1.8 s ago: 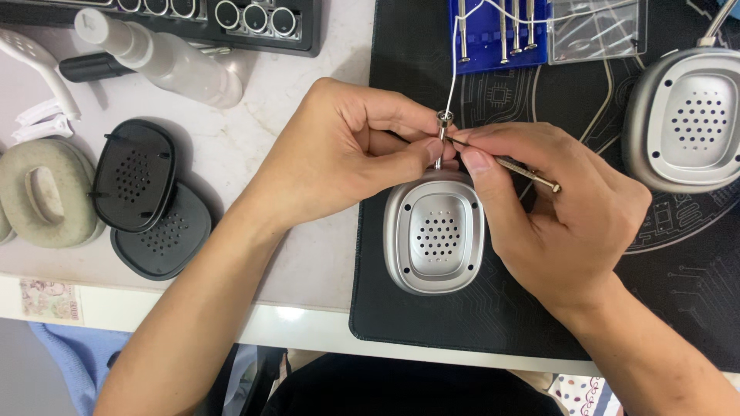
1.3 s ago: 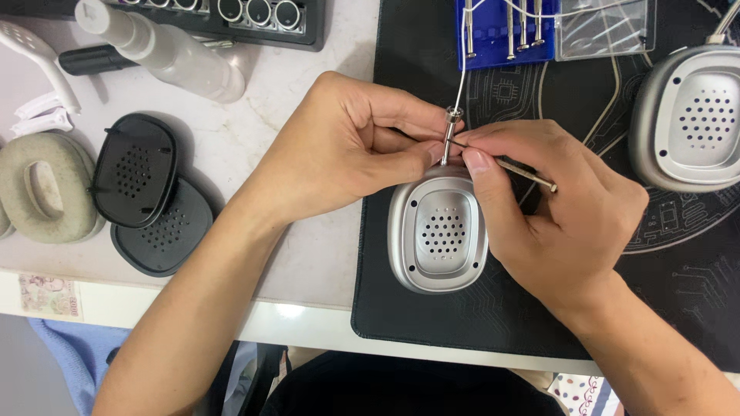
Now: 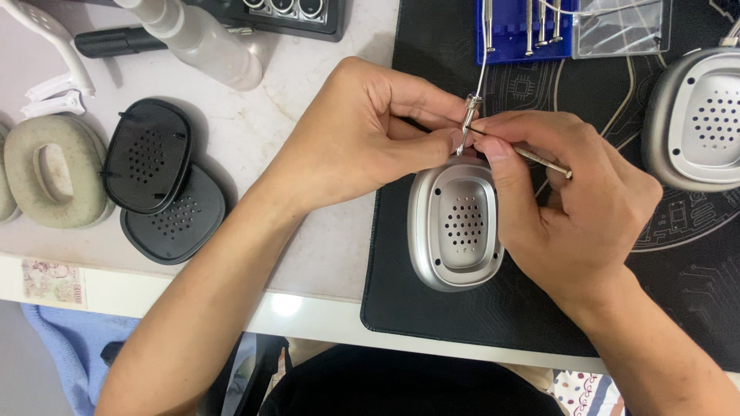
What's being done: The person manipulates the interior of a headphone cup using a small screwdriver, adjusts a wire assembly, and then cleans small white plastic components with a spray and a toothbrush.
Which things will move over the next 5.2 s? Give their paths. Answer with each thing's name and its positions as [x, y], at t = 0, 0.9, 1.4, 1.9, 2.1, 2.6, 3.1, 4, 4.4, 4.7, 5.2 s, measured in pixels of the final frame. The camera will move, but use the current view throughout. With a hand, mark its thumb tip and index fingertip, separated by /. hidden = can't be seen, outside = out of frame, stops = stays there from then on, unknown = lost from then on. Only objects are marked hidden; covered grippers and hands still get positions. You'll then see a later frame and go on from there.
silver headphone ear cup with metal stem: [458, 223] [461, 227] [458, 229] [460, 230] [462, 231] [444, 234] [430, 256] [455, 241] [462, 226] stops
small metal screwdriver: [523, 151] [523, 142] [531, 140] [526, 141] [521, 145] [547, 144] [582, 154] [628, 129] [549, 180] [530, 175] [531, 168]
left hand: [465, 145]/[486, 121] [462, 147]/[488, 121] [461, 148]/[489, 122] [460, 149]/[490, 123] [460, 147]/[488, 124] [477, 150]/[485, 144] [476, 201]/[496, 170] [462, 168]/[479, 140] [464, 154]/[467, 136] [462, 149]/[466, 131] [462, 147]/[462, 130]
right hand: [496, 129]/[498, 130] [493, 126]/[494, 129] [502, 120]/[506, 121] [502, 119]/[504, 126] [508, 123]/[497, 130] [528, 128]/[516, 124] [522, 151]/[507, 140] [678, 116]/[563, 106] [508, 155]/[503, 138] [495, 155]/[484, 138] [494, 152]/[482, 135]

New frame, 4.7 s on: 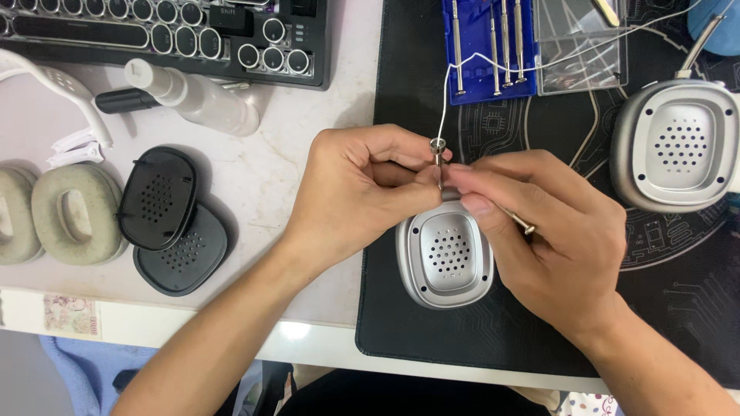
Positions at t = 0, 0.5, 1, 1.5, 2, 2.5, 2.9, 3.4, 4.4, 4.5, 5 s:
small metal screwdriver: [499, 207] [500, 200] [484, 187] [471, 197] [464, 203] [463, 205] [463, 206] [463, 204] [463, 205] [461, 205] [467, 201]
left hand: [442, 182]/[443, 166] [442, 180]/[440, 165] [439, 170]/[440, 151] [437, 170]/[439, 154] [437, 174]/[438, 157] [435, 173]/[436, 156] [437, 174]/[438, 156] [436, 174]/[441, 155] stops
right hand: [467, 190]/[456, 174] [466, 187]/[455, 172] [465, 177]/[460, 158] [464, 175]/[459, 168] [454, 185]/[469, 176] [453, 184]/[464, 175] [454, 186]/[462, 175] [455, 184]/[462, 170] [455, 186]/[462, 172] [453, 185]/[461, 170] [460, 185]/[461, 171]

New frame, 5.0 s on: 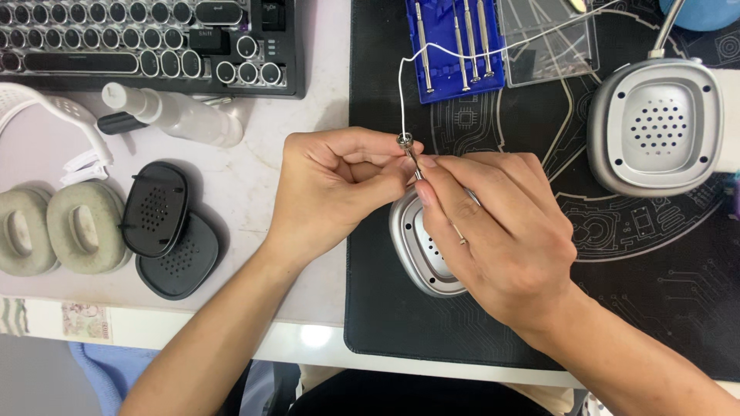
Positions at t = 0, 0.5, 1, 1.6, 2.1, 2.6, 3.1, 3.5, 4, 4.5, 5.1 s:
silver headphone ear cup with metal stem: [428, 245] [429, 246] [428, 241] [405, 229] stops
small metal screwdriver: [436, 196] [439, 196] [445, 199] [472, 150] [490, 152] stops
small white plastic piece: [80, 161] [80, 161] [80, 161] [80, 161] [80, 161] [80, 161] [80, 161] [80, 161] [98, 140] [64, 143] [69, 328]
small white plastic piece: [83, 173] [83, 173] [83, 173] [83, 173] [83, 173] [83, 173] [83, 173] [83, 173] [107, 151] [70, 151] [70, 335]
left hand: [414, 171]/[413, 149] [414, 171]/[416, 153] [417, 171]/[417, 151] [397, 157]/[408, 130] [406, 170]/[410, 130] [330, 101]/[343, 95] outside outside [93, 151]/[96, 141] [81, 166]/[64, 144] [73, 363]/[79, 363]
right hand: [424, 180]/[422, 167] [424, 178]/[425, 163] [432, 178]/[429, 166] [471, 157]/[466, 127] [635, 84]/[632, 60] [569, 269]/[629, 303] [450, 342]/[524, 376] [399, 332]/[475, 372] [414, 301]/[489, 345] [411, 290]/[484, 328] outside/[278, 401]

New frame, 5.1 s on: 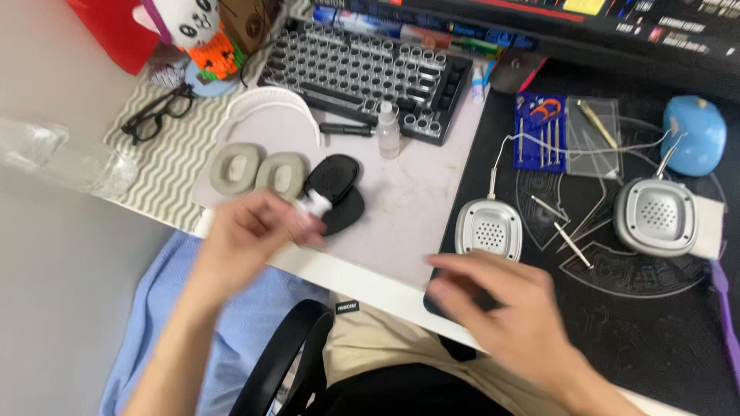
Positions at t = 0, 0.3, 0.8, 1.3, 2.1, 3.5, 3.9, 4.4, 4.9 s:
small white plastic piece: [317, 202] [382, 300] [406, 314] [359, 290] [246, 292] [269, 322] [253, 325] [236, 335] [243, 332]
small white plastic piece: [308, 209] [363, 303] [391, 313] [345, 292] [238, 301] [264, 323] [249, 329] [226, 351] [232, 347]
clear spray bottle: [388, 131] [388, 131] [388, 131] [388, 131] [299, 318] [288, 334] [272, 348] [290, 365] [285, 373]
left hand: [307, 222]/[305, 226] [369, 316]/[371, 304] [393, 306]/[422, 292] [338, 273]/[363, 267] [203, 292]/[243, 263] [229, 289]/[252, 292] [213, 295]/[244, 297] [208, 297]/[238, 293] [209, 301]/[273, 256]
right hand: [431, 292]/[425, 267] [381, 305]/[377, 279] [407, 296]/[399, 285] [369, 176]/[404, 111] [262, 337]/[264, 285] [256, 343]/[264, 305] [259, 333]/[238, 327] [268, 367]/[259, 332] [272, 380]/[259, 344]

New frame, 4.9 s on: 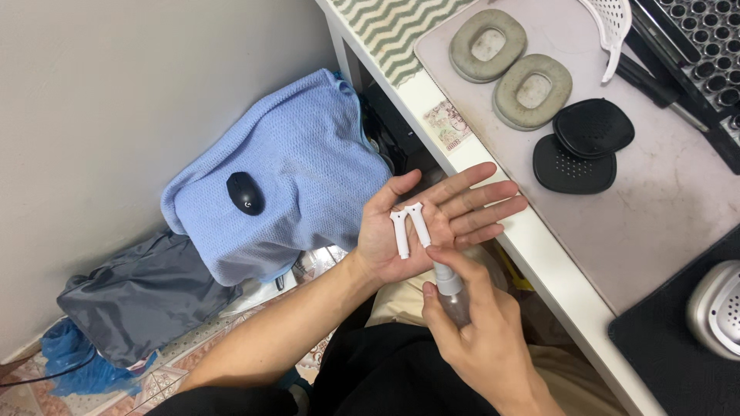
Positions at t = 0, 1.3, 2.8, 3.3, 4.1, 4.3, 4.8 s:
small white plastic piece: [420, 225] [693, 347] outside outside outside outside outside
small white plastic piece: [401, 233] [571, 326] [713, 403] [734, 411] [713, 395] [706, 365] [694, 331]
clear spray bottle: [452, 296] outside stops
left hand: [418, 174]/[494, 168] [600, 261]/[666, 297] outside outside outside outside outside
right hand: [428, 292]/[438, 251] [653, 351]/[612, 324] outside outside outside outside outside

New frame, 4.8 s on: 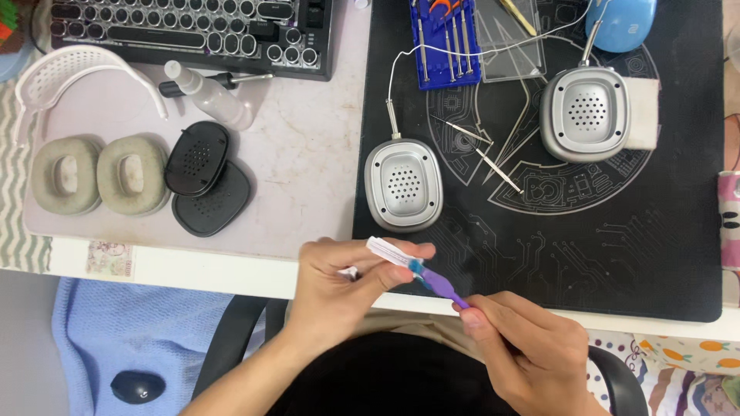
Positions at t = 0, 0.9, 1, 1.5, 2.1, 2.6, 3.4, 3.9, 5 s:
small white plastic piece: [392, 253] [449, 242] [440, 234] [403, 207] [430, 237] [451, 253] [511, 222] [501, 216] [501, 216]
small white plastic piece: [349, 272] [389, 254] [376, 244] [353, 232] [374, 257] [387, 266] [403, 287] [403, 281] [381, 258]
purple toothbrush: [471, 310] [489, 266] [487, 260] [471, 269] [482, 277] [480, 280] [561, 236] [446, 307] [403, 284]
left hand: [425, 277]/[432, 267] [461, 261]/[471, 242] [445, 240]/[456, 232] [422, 229]/[433, 209] [431, 241]/[454, 234] [444, 254]/[458, 245] [388, 205]/[464, 212] [391, 243]/[439, 219] [348, 223]/[411, 220]
right hand: [467, 313]/[461, 307] [479, 256]/[471, 256] [480, 256]/[473, 260] [470, 263]/[459, 269] [486, 271]/[472, 299] [482, 279]/[472, 309] [532, 236]/[536, 223] [417, 289]/[430, 302] [415, 286]/[429, 300]

